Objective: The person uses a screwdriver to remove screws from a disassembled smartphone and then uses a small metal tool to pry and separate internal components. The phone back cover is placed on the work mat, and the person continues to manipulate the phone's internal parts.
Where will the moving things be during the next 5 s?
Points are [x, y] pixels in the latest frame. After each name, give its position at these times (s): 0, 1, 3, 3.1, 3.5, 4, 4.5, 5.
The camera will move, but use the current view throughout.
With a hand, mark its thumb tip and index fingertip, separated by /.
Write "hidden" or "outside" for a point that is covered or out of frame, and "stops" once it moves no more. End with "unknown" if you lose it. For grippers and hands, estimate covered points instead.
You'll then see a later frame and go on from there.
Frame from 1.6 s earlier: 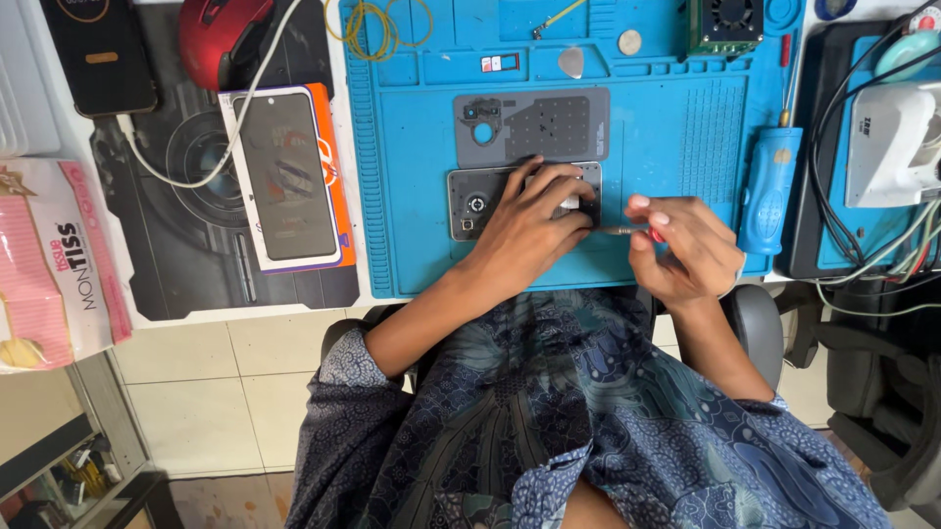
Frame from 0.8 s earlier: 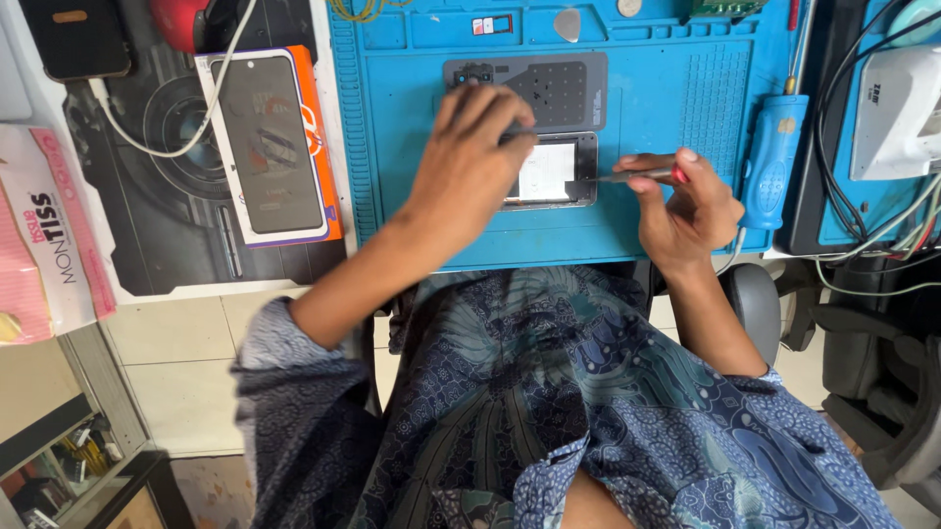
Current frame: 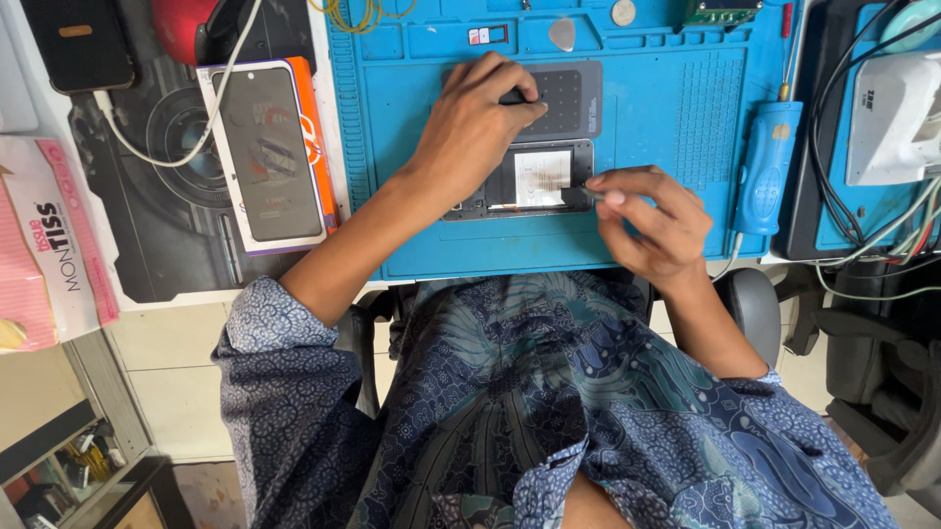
silver precision screwdriver with red cap: [597, 194] [593, 187] [609, 175] stops
left hand: [523, 125]/[543, 110] [530, 215]/[542, 127] [530, 220]/[541, 140] stops
right hand: [597, 198]/[617, 185] [587, 200]/[606, 186] [618, 170]/[639, 157] [624, 166]/[639, 155] [616, 167]/[635, 150] [625, 160]/[636, 144] [612, 169]/[635, 152] [616, 172]/[639, 154]

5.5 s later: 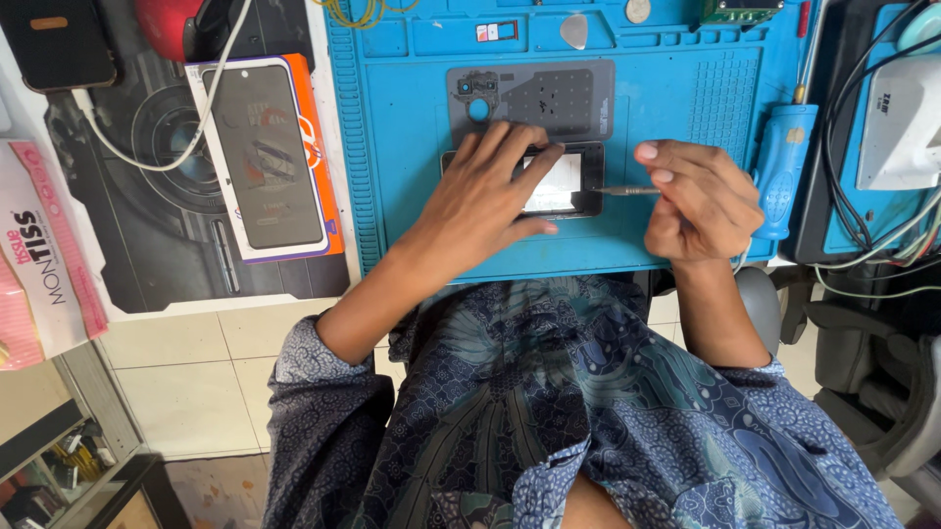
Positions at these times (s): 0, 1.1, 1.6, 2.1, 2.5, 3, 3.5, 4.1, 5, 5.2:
silver precision screwdriver with red cap: [634, 190] [651, 186] [682, 176] [676, 163] [686, 168] [691, 177] [670, 185] [550, 143] [526, 140] [479, 130]
left hand: [552, 236]/[552, 150] [582, 208]/[582, 191] [561, 175]/[557, 167] [532, 120]/[522, 117] [509, 128]/[501, 124] [496, 123]/[506, 92] [458, 224]/[448, 112] [465, 226]/[453, 110] [464, 215]/[454, 101] [466, 214]/[454, 101]
right hand: [649, 182]/[662, 169] [617, 191]/[681, 156] [648, 182]/[741, 152] [647, 164]/[730, 134] [665, 168]/[758, 145] [668, 178]/[767, 155] [640, 193]/[726, 159] [532, 150]/[573, 121] [520, 155]/[510, 115] [489, 156]/[463, 116]

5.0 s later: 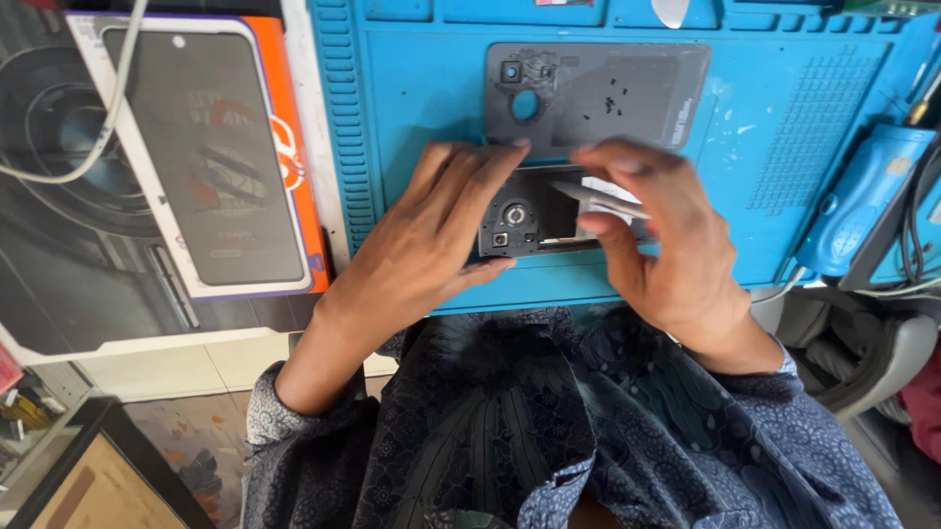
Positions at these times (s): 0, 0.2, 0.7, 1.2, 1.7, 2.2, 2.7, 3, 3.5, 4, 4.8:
silver precision screwdriver with red cap: [606, 200] [553, 198] [574, 210] [598, 222] [625, 237] [620, 248] [618, 249] [614, 242] [609, 222] [619, 216] [612, 228]
left hand: [507, 270]/[516, 141] [511, 270]/[515, 141] [508, 277]/[523, 151] [514, 284]/[525, 174] [538, 257]/[541, 197] [530, 209]/[555, 187] [533, 207]/[548, 193] [534, 208]/[545, 195] [532, 208]/[549, 184] [532, 207]/[547, 194] [526, 203]/[546, 189]
right hand: [590, 209]/[594, 171] [557, 221]/[542, 194] [525, 247]/[555, 223] [554, 260]/[584, 241] [620, 222]/[641, 190] [602, 240]/[636, 203] [605, 237]/[632, 207] [602, 226]/[630, 199] [580, 222]/[619, 183] [587, 214]/[632, 172] [584, 219]/[625, 190]

